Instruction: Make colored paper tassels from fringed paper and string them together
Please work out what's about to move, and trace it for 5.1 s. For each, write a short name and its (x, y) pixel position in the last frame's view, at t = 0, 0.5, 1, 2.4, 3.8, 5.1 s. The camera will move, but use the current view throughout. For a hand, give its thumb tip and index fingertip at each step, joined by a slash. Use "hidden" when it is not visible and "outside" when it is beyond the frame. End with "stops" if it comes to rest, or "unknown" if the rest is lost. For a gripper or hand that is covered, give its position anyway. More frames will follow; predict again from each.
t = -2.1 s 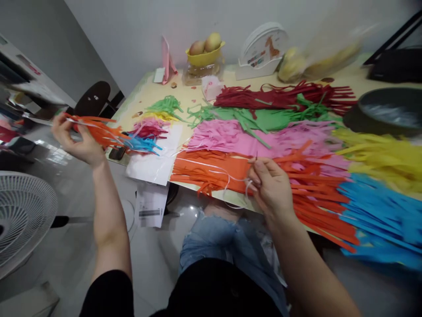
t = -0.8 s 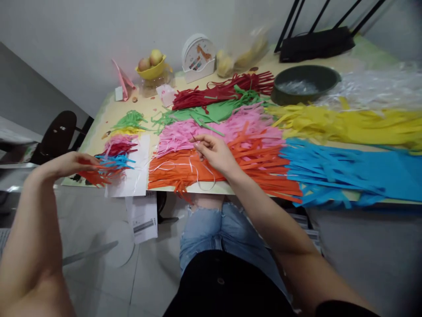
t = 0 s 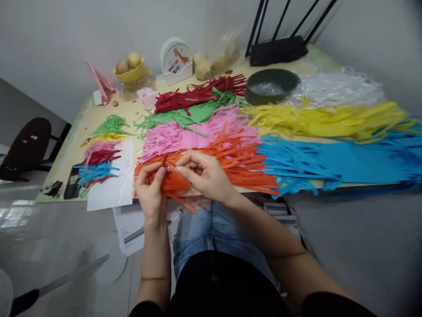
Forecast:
needle with white string: (173, 165) (176, 164) (179, 165) (193, 144) (174, 160) (173, 148)
orange paper tassel: (170, 181) (167, 176) (168, 172) (161, 178) stops
blue paper tassel: (96, 173) (96, 173) (96, 173) (71, 167) (169, 170) (175, 161)
red paper tassel: (102, 158) (102, 158) (102, 158) (102, 158) (102, 158) (154, 164)
left hand: (166, 167)/(160, 167) (164, 168)/(163, 168) (169, 171)/(171, 170) (38, 153)/(29, 164) (172, 167)/(175, 163) (159, 147)/(153, 140)
right hand: (175, 170)/(178, 173) (177, 169)/(183, 171) (177, 168)/(177, 158) (192, 149)/(196, 150) (175, 160)/(171, 156) (176, 152)/(177, 155)

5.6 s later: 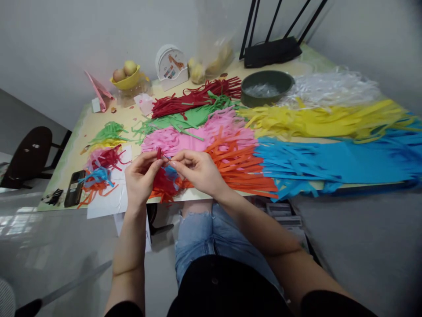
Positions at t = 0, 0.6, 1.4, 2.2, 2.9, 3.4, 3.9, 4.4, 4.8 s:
needle with white string: (167, 158) (168, 160) (189, 145) (198, 135) (196, 138) (175, 152) (165, 157) stops
red paper tassel: (160, 176) (162, 180) (146, 168) (158, 168) stops
pink paper tassel: (100, 156) (100, 156) (100, 156) (87, 148) (77, 141) (125, 156) (149, 159) stops
left hand: (163, 160)/(159, 155) (164, 164)/(162, 159) (174, 171)/(175, 174) (108, 157)/(110, 157) (63, 128)/(57, 137) (131, 142)/(127, 140) (157, 156)/(156, 148) (154, 158)/(155, 149) (155, 158)/(156, 149)
right hand: (169, 164)/(171, 168) (167, 164)/(170, 162) (191, 138)/(196, 141) (193, 138)/(200, 141) (193, 142)/(200, 143) (174, 152)/(181, 156) (166, 160)/(172, 164) stops

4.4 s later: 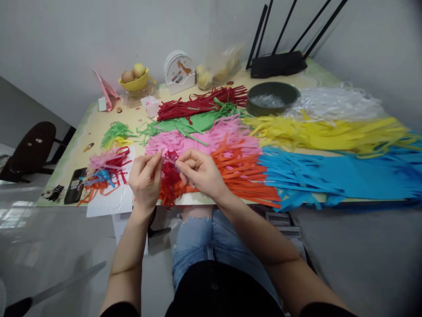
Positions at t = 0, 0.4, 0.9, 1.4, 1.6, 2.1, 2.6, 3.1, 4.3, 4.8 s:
needle with white string: (172, 160) (173, 160) (176, 159) (178, 155) (178, 155) (175, 157) (175, 159) (178, 159) (200, 138) (186, 145)
pink paper tassel: (160, 160) (160, 160) (168, 158) (168, 154) (168, 154) (165, 154) (165, 155) (168, 161) stops
yellow paper tassel: (119, 142) (119, 142) (119, 142) (119, 142) (119, 142) (119, 142) (119, 142) (119, 142) (114, 136) (132, 135)
left hand: (162, 160)/(164, 151) (162, 160)/(164, 152) (168, 163)/(170, 160) (168, 159)/(169, 158) (170, 160)/(171, 158) (167, 155)/(166, 155) (167, 156)/(165, 155) (176, 167)/(178, 166) (107, 120)/(108, 124) (131, 124)/(124, 121)
right hand: (174, 163)/(181, 166) (174, 163)/(181, 167) (179, 158)/(180, 156) (181, 154)/(176, 149) (180, 154)/(175, 147) (175, 159)/(170, 144) (174, 162)/(169, 143) (177, 160)/(173, 158) (198, 141)/(201, 146) (186, 148)/(188, 151)

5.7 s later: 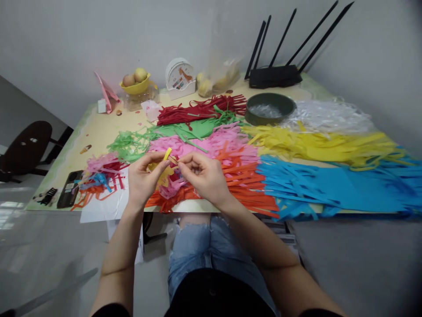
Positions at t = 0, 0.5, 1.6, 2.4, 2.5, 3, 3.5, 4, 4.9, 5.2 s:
needle with white string: (175, 159) (185, 169) (201, 150) (188, 156) (188, 156) (187, 159) (187, 162) (205, 156) (196, 156) (171, 170)
yellow paper tassel: (162, 169) (156, 164) (177, 189) (177, 189) (177, 189) (177, 189) (177, 189) (173, 195) (171, 204) (171, 204)
green paper tassel: (129, 144) (129, 144) (135, 149) (172, 167) (171, 167) (179, 166) (177, 170) (156, 170) (167, 181) (167, 181)
orange paper tassel: (90, 191) (90, 191) (90, 191) (90, 191) (90, 191) (90, 191) (90, 191) (90, 191) (84, 180) (140, 183)
left hand: (171, 162)/(168, 157) (186, 178)/(183, 181) (137, 139)/(138, 139) (179, 162)/(174, 159) (178, 162)/(174, 158) (177, 163)/(175, 160) (176, 166)/(176, 163) (182, 180)/(184, 177) (82, 166)/(76, 166) (147, 171)/(143, 163)
right hand: (177, 165)/(178, 169) (181, 170)/(185, 174) (201, 155)/(202, 157) (191, 161)/(189, 163) (191, 161)/(190, 163) (188, 161)/(189, 153) (185, 164)/(184, 154) (205, 151)/(211, 151) (193, 159)/(199, 159) (174, 173)/(175, 173)

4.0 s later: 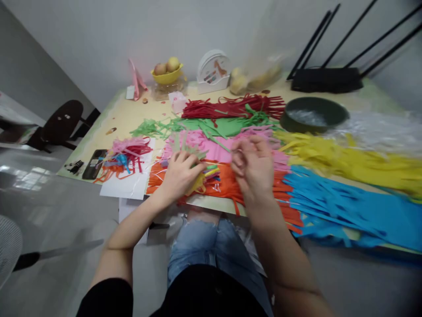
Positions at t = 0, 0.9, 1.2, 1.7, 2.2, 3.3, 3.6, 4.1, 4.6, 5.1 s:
needle with white string: (234, 150) (226, 148) (198, 157) (198, 155) (199, 154) (236, 147) (230, 146) (224, 145) (201, 152) (204, 154)
green paper tassel: (185, 153) (195, 166) (195, 166) (195, 166) (195, 166) (195, 166) (195, 166) (195, 166) hidden hidden
orange paper tassel: (112, 171) (111, 154) (168, 164) (190, 165) (187, 165) (171, 169) (183, 179) (183, 179) hidden hidden
blue paper tassel: (119, 161) (119, 161) (119, 161) (119, 161) (119, 161) (119, 161) (111, 150) (95, 131) (193, 170) (193, 171)
left hand: (202, 172)/(204, 169) (110, 142)/(105, 141) (173, 154)/(169, 147) (195, 160)/(191, 154) (192, 159)/(189, 154) (179, 175)/(182, 173) (135, 157)/(135, 157) (94, 115)/(91, 112) (191, 156)/(190, 146) (194, 160)/(194, 151)
right hand: (237, 143)/(241, 146) (224, 150)/(228, 151) (201, 160)/(200, 161) (200, 160)/(199, 163) (202, 160)/(201, 163) (234, 148)/(236, 149) (225, 153)/(228, 153) (223, 150)/(224, 152) (202, 157)/(199, 161) (204, 157)/(202, 162)

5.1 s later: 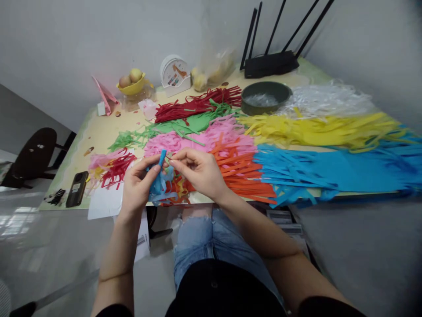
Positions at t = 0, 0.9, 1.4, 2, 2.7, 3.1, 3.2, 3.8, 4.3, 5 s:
needle with white string: (169, 158) (170, 162) (184, 147) (183, 144) (172, 154) (165, 158) (165, 159) (167, 160) (168, 165) (185, 144)
red paper tassel: (117, 169) (117, 169) (120, 169) (121, 167) (129, 148) (154, 165) (156, 165) (156, 161) (150, 167) (151, 170)
pink paper tassel: (104, 160) (104, 160) (104, 160) (104, 160) (104, 160) (104, 160) (104, 160) (104, 160) (104, 160) (91, 154)
left hand: (162, 166)/(162, 157) (166, 184)/(169, 182) (116, 172)/(115, 168) (118, 157)/(120, 158) (124, 141)/(126, 140) (162, 163)/(158, 155) (161, 163)/(157, 155) (158, 164)/(162, 159) (168, 174)/(169, 173) (82, 146)/(77, 143)
right hand: (167, 162)/(170, 166) (169, 165)/(176, 165) (180, 154)/(186, 155) (180, 153)/(186, 153) (173, 158)/(177, 159) (165, 164)/(168, 166) (166, 163)/(169, 166) (165, 163)/(173, 165) (165, 168)/(171, 166) (182, 152)/(187, 151)

